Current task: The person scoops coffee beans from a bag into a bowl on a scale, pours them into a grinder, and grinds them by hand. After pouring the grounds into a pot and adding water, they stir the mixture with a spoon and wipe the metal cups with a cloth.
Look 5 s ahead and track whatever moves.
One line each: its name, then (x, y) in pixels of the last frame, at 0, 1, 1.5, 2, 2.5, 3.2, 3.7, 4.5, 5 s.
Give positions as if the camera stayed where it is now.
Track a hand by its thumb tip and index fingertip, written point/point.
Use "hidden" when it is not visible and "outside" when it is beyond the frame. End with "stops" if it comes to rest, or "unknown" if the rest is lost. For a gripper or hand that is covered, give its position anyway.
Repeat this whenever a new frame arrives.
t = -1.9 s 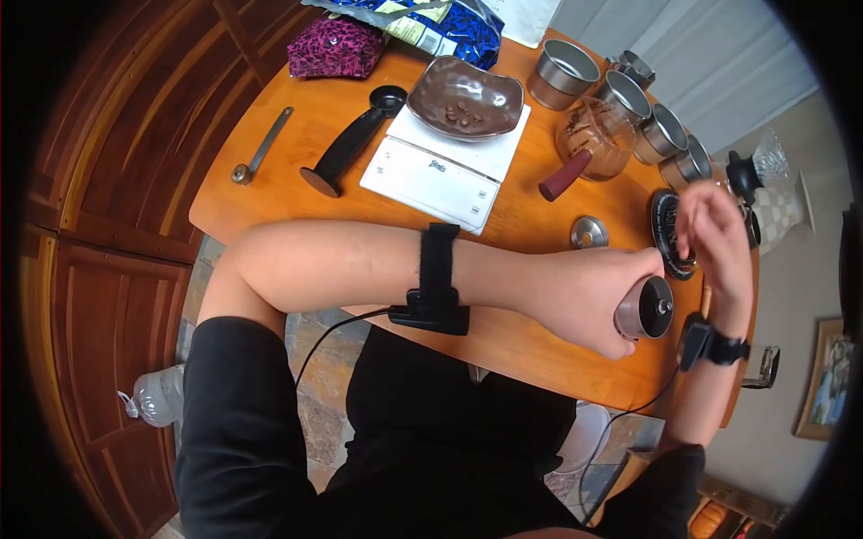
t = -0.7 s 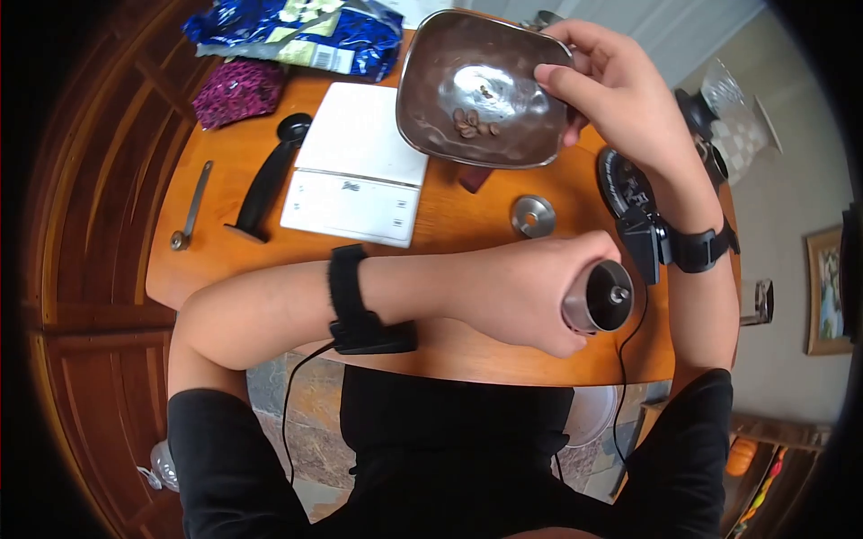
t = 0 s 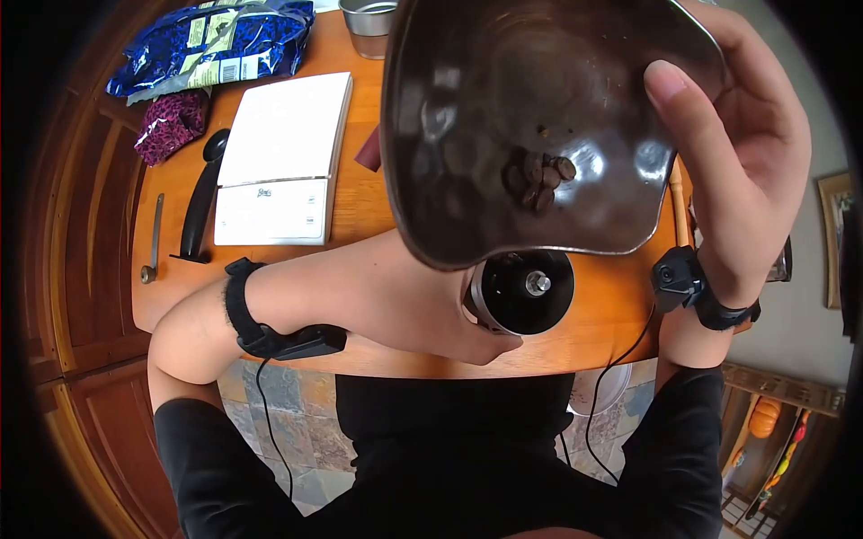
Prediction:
brown ceramic bowl: (539, 121) (552, 157) (575, 200) (592, 259) (598, 293) (608, 295) (594, 227) (594, 92) (534, 81)
steel hand coffee grinder: (520, 292) (525, 291) hidden hidden hidden hidden hidden (518, 267) (518, 267)
roasted coffee beans: (542, 178) (524, 228) hidden hidden hidden hidden hidden hidden hidden
left hand: (508, 342)/(551, 255) (503, 330)/(534, 271) (504, 352)/(545, 268) (495, 358)/(562, 206) (502, 366)/(578, 207) (476, 388)/(566, 262) (503, 336)/(562, 237) (428, 312)/(457, 139) (316, 130)/(396, 51)
right hand: (664, 82)/(650, 35) (675, 113)/(687, 53) (706, 172)/(747, 87) (666, 220)/(714, 83) (686, 288)/(736, 109) (705, 259)/(743, 115) (710, 145)/(736, 72) (693, 64)/(674, 46) (716, 98)/(660, 24)

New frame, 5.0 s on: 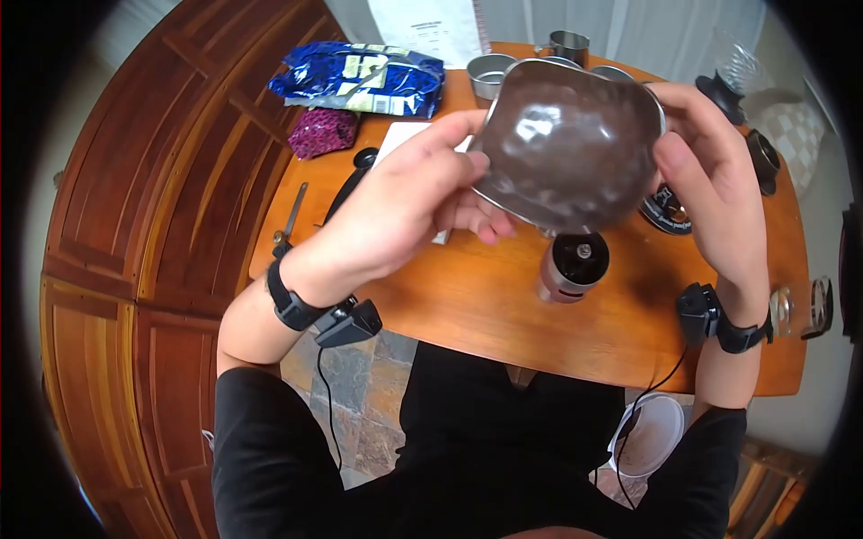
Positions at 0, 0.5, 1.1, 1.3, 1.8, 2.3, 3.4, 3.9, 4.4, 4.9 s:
brown ceramic bowl: (566, 146) (383, 131) (415, 141) stops
steel hand coffee grinder: (572, 267) (572, 267) (603, 260) (621, 254) (626, 254) (630, 267) (618, 267) (631, 256) stops
round steel grinder lid: (554, 218) (554, 218) (554, 218) (554, 218) (554, 218) (553, 224) (613, 244) (622, 243) (635, 243) (630, 245)
left hand: (472, 157)/(506, 126) (347, 156)/(368, 142) (376, 149)/(390, 140) (366, 141)/(370, 137) (560, 257)/(590, 227) (553, 241)/(580, 212) (628, 290)/(643, 236) (629, 285)/(644, 225) (638, 265)/(655, 205) (637, 212)/(642, 211)
right hand: (652, 139)/(628, 105) (584, 306)/(570, 179) (597, 313)/(584, 250) (615, 304)/(603, 242) (614, 301)/(605, 231) (619, 313)/(606, 251) (619, 310)/(602, 248) (639, 294)/(610, 231) (671, 257)/(610, 224) (675, 245)/(608, 229)

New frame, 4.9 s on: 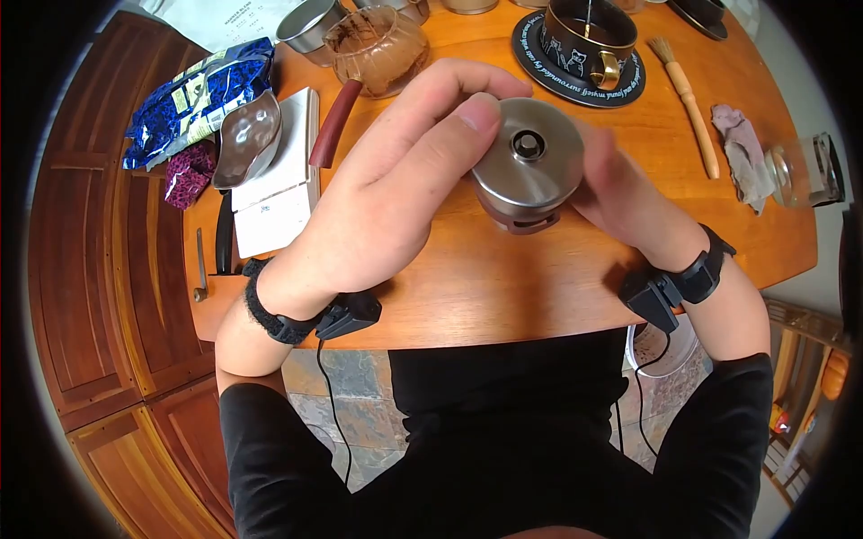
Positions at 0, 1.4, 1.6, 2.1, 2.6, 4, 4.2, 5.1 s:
steel hand coffee grinder: (523, 179) (493, 176) (497, 165) (502, 164) (495, 168) (495, 168) (495, 168) (486, 186)
round steel grinder lid: (527, 151) (515, 139) (517, 127) (521, 127) (486, 145) (486, 145) (486, 145) (498, 169)
metal crank handle with wooden knob: (201, 263) (201, 263) (201, 263) (198, 262) (148, 323) (554, 371) (573, 344) (587, 145)
left hand: (485, 100)/(522, 93) (174, 220)/(180, 225) (190, 260)/(167, 261) (197, 283)/(194, 286) (104, 331)/(115, 328) (486, 326)/(492, 308) (432, 193)/(395, 79) (509, 262)/(504, 147)
right hand: (592, 132)/(486, 140) (510, 248)/(469, 142) (516, 228)/(481, 135) (553, 243)/(498, 124) (707, 103)/(562, 65) (608, 389)/(586, 373) (666, 325)/(622, 333) (662, 155)/(632, 149)

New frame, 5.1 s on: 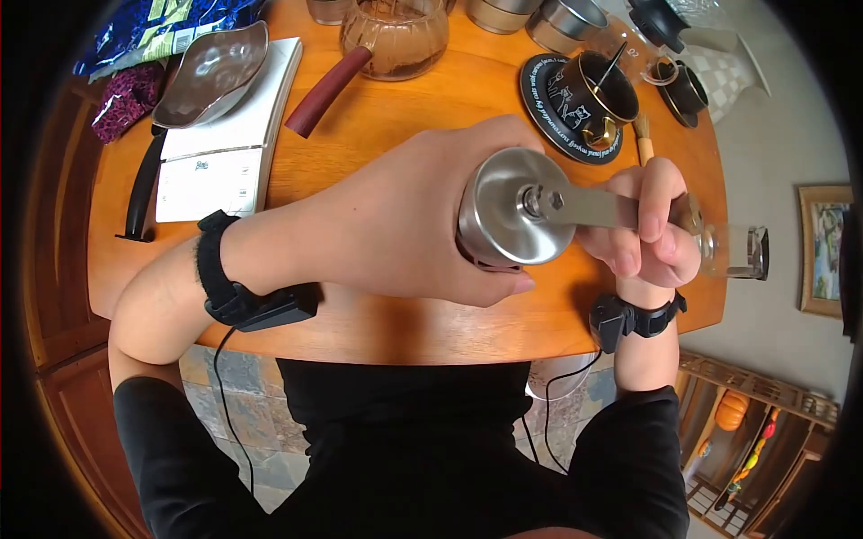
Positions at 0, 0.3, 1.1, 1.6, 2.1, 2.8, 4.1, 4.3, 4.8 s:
steel hand coffee grinder: (502, 216) (499, 222) (501, 242) (485, 300) (474, 279) (474, 187) (467, 142) (469, 138) (466, 150)
round steel grinder lid: (523, 205) (520, 214) (526, 233) (515, 299) (500, 274) (491, 175) (482, 125) stops
metal crank handle with wooden knob: (610, 210) (607, 214) (612, 230) (606, 282) (585, 263) (586, 182) (447, 242) (464, 239) (475, 225)
left hand: (511, 295)/(536, 186) (506, 296)/(527, 184) (492, 319)/(536, 215) (464, 371)/(525, 276) (440, 358)/(513, 255) (486, 268)/(517, 183) (517, 204)/(502, 128) (514, 203)/(500, 130) (520, 220)/(504, 103)
right hand: (679, 243)/(654, 230) (670, 244)/(644, 235) (661, 260)/(647, 257) (656, 300)/(642, 295) (632, 289)/(614, 279) (678, 243)/(636, 170) (390, 426)/(424, 376) (423, 412)/(437, 363) (554, 213)/(535, 90)

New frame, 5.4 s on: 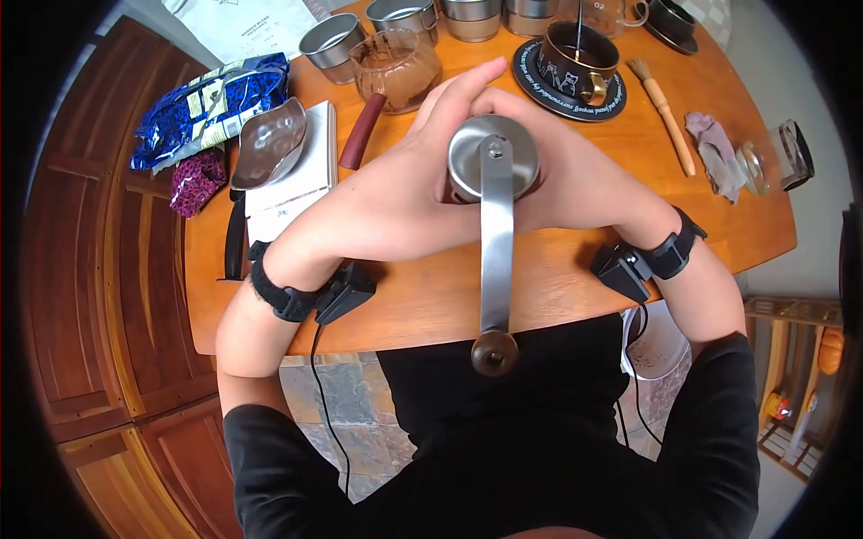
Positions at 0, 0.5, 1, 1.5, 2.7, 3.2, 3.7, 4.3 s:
steel hand coffee grinder: (491, 172) (516, 128) (518, 128) (505, 162) (497, 178) (495, 197) (490, 234) (495, 187)
round steel grinder lid: (494, 156) (515, 103) (512, 115) (498, 151) (494, 166) (493, 184) (482, 228) (497, 171)
metal crank handle with wooden knob: (498, 245) (476, 163) (457, 168) (399, 131) (500, 244) (406, 153) (524, 183) (535, 233)
left hand: (495, 223)/(490, 70) (471, 236)/(400, 181) (419, 222)/(375, 229) (375, 70)/(329, 121) (505, 351)/(443, 348) (380, 89)/(323, 140) (635, 101)/(568, 93) (567, 362)/(538, 348)
right hand: (486, 229)/(448, 126) (487, 168)/(486, 106) (483, 172)/(490, 129) (488, 209)/(487, 159) (479, 239)/(468, 200) (491, 257)/(478, 211) (490, 291)/(464, 239) (482, 238)/(464, 198)

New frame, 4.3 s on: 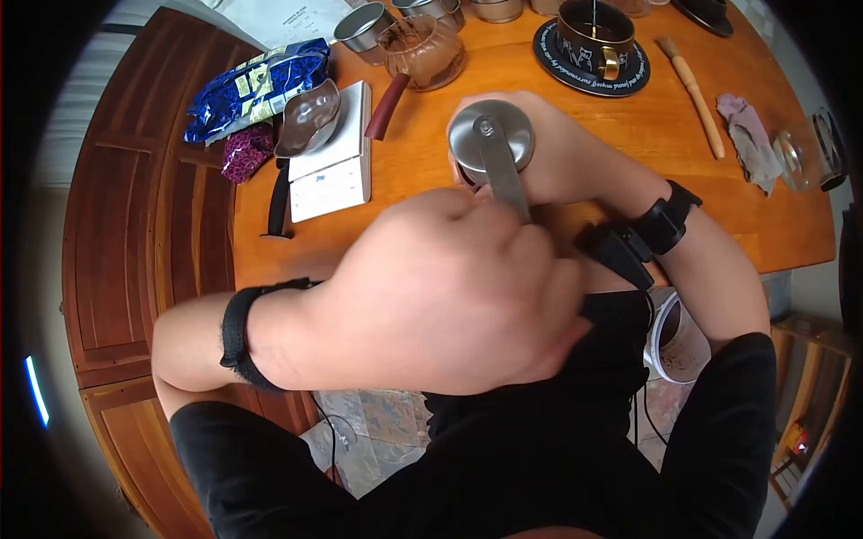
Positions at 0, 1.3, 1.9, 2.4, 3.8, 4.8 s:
steel hand coffee grinder: (489, 151) (466, 183) (483, 160) (497, 141) hidden (502, 153)
round steel grinder lid: (491, 136) (457, 176) (471, 144) (483, 118) hidden (488, 122)
metal crank handle with wooden knob: (506, 186) (501, 123) (483, 159) (467, 189) hidden (449, 195)
left hand: (539, 318)/(500, 294) (633, 64)/(525, 56) (616, 254)/(581, 210) (452, 286)/(412, 270) (670, 238)/(667, 199) (419, 284)/(386, 267)
right hand: (476, 197)/(461, 161) (464, 240)/(448, 193) (475, 224)/(447, 174) (476, 187)/(463, 145) (481, 224)/(457, 179) (488, 202)/(462, 150)

